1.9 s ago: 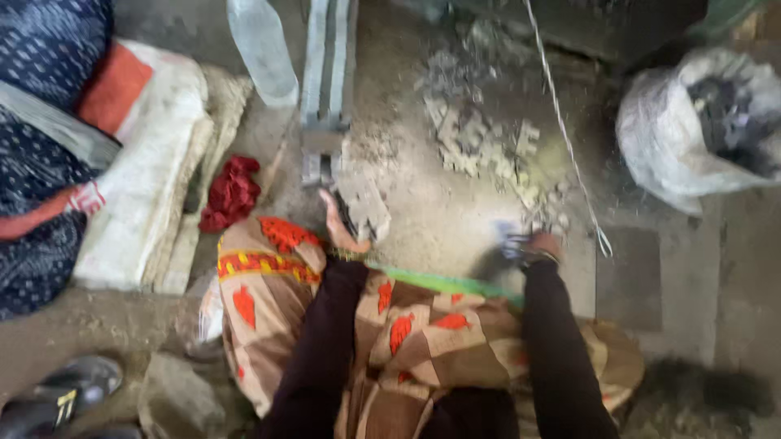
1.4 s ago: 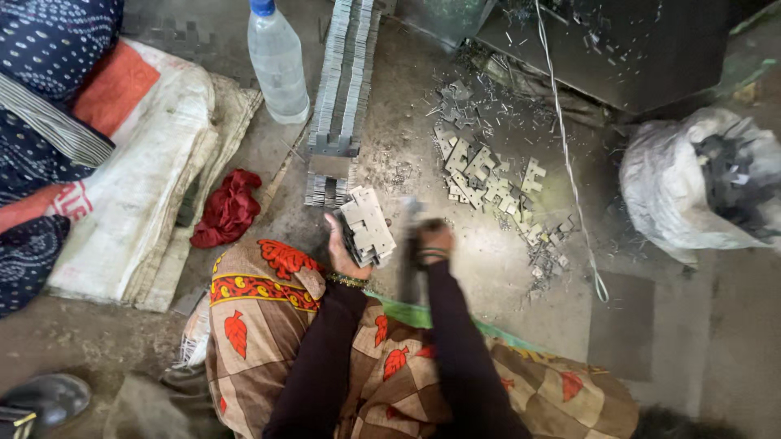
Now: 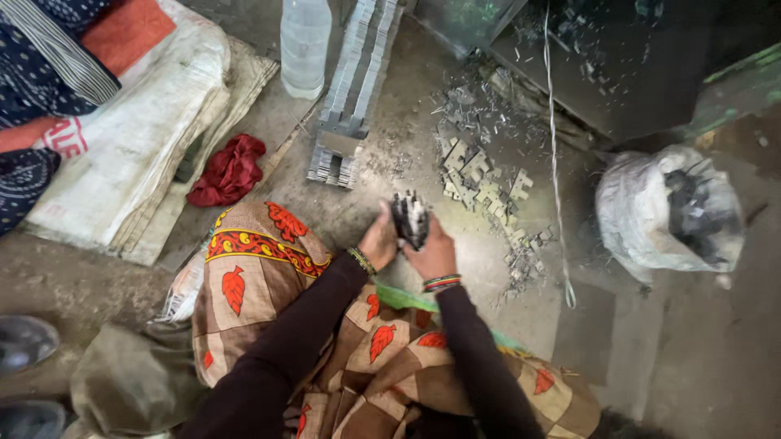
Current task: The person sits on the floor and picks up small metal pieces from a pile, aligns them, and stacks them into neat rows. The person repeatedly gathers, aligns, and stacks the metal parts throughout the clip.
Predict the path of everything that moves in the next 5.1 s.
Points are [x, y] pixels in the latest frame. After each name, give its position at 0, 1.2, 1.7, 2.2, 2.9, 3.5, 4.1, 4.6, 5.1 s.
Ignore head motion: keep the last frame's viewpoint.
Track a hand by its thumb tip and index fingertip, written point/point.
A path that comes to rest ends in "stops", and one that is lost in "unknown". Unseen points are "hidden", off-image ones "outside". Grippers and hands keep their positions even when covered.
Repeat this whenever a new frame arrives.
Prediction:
thick stack of notched metal plates: [410, 219] [417, 233] [386, 141] [342, 115] [338, 114] [342, 123] [358, 139] stops
left hand: [394, 205]/[412, 203] [407, 259]/[404, 209] [369, 161]/[369, 113] [339, 133]/[322, 90] [321, 104]/[339, 105] [323, 107]/[335, 107] [328, 108]/[335, 104] [346, 137]/[331, 103] [346, 142]/[324, 99]
right hand: [405, 242]/[431, 211] [419, 255]/[440, 215] [382, 173]/[407, 120] [348, 140]/[363, 98] [341, 133]/[347, 107] [343, 142]/[350, 117] [385, 136]/[387, 117] [380, 140]/[384, 119] [373, 152]/[391, 126]

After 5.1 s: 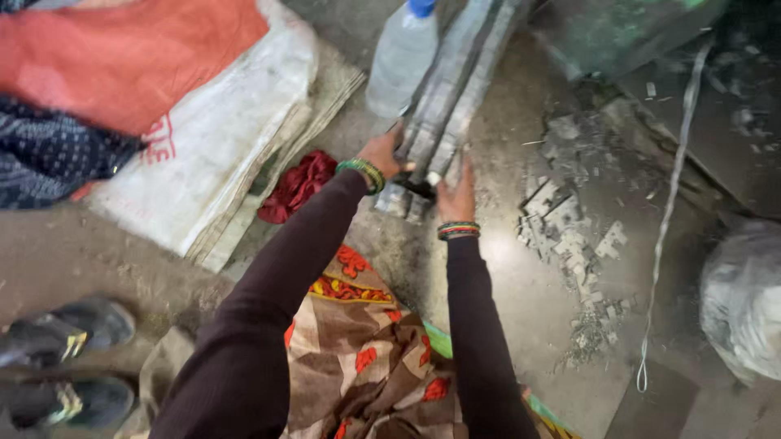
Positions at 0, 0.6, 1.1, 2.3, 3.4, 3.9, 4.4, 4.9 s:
small bunch of notched metal plates: hidden hidden [489, 277] [479, 258] [475, 260] [467, 265] [467, 245] [467, 232]
left hand: [413, 171]/[398, 122] [419, 162]/[403, 119] [504, 284]/[508, 267] [485, 250]/[489, 258] [487, 249]/[495, 256] [475, 242]/[481, 258] [476, 232]/[480, 247] [480, 236]/[480, 233]
right hand: [439, 185]/[464, 160] [583, 261]/[599, 249] [566, 273]/[574, 266] [517, 289]/[524, 283] [576, 317]/[600, 308] [502, 295]/[520, 279] [520, 278]/[526, 259] [569, 237]/[572, 220]

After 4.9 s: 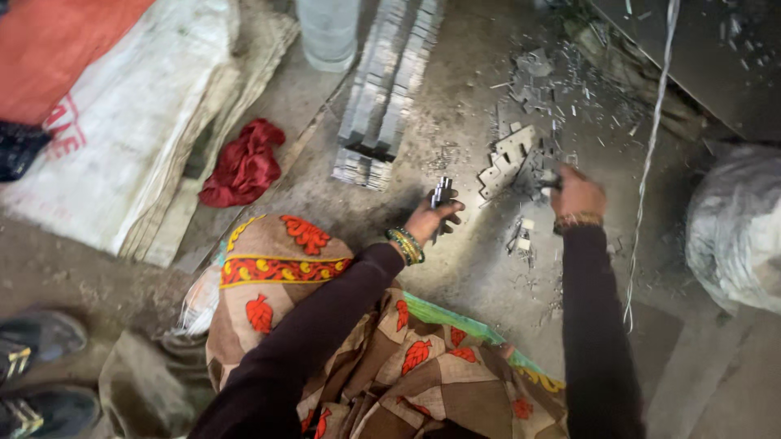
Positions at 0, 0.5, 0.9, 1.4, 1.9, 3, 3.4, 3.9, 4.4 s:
small bunch of notched metal plates: [442, 198] [437, 236] [446, 255] [449, 256] [442, 195] [364, 162] [374, 159] [392, 150] [383, 159]
left hand: [455, 202]/[457, 197] [430, 188]/[448, 204] [432, 253]/[427, 213] [429, 262]/[434, 235] [371, 126]/[373, 109] [362, 95]/[358, 121] [364, 101]/[366, 105] [366, 104]/[365, 103] [365, 153]/[336, 110]
right hand: [550, 189]/[553, 171] [440, 253]/[450, 231] [463, 275]/[464, 253] [444, 268]/[471, 248] [436, 199]/[442, 183] [350, 191]/[361, 145] [364, 188]/[380, 145] [428, 161]/[430, 134] [397, 174]/[414, 144]

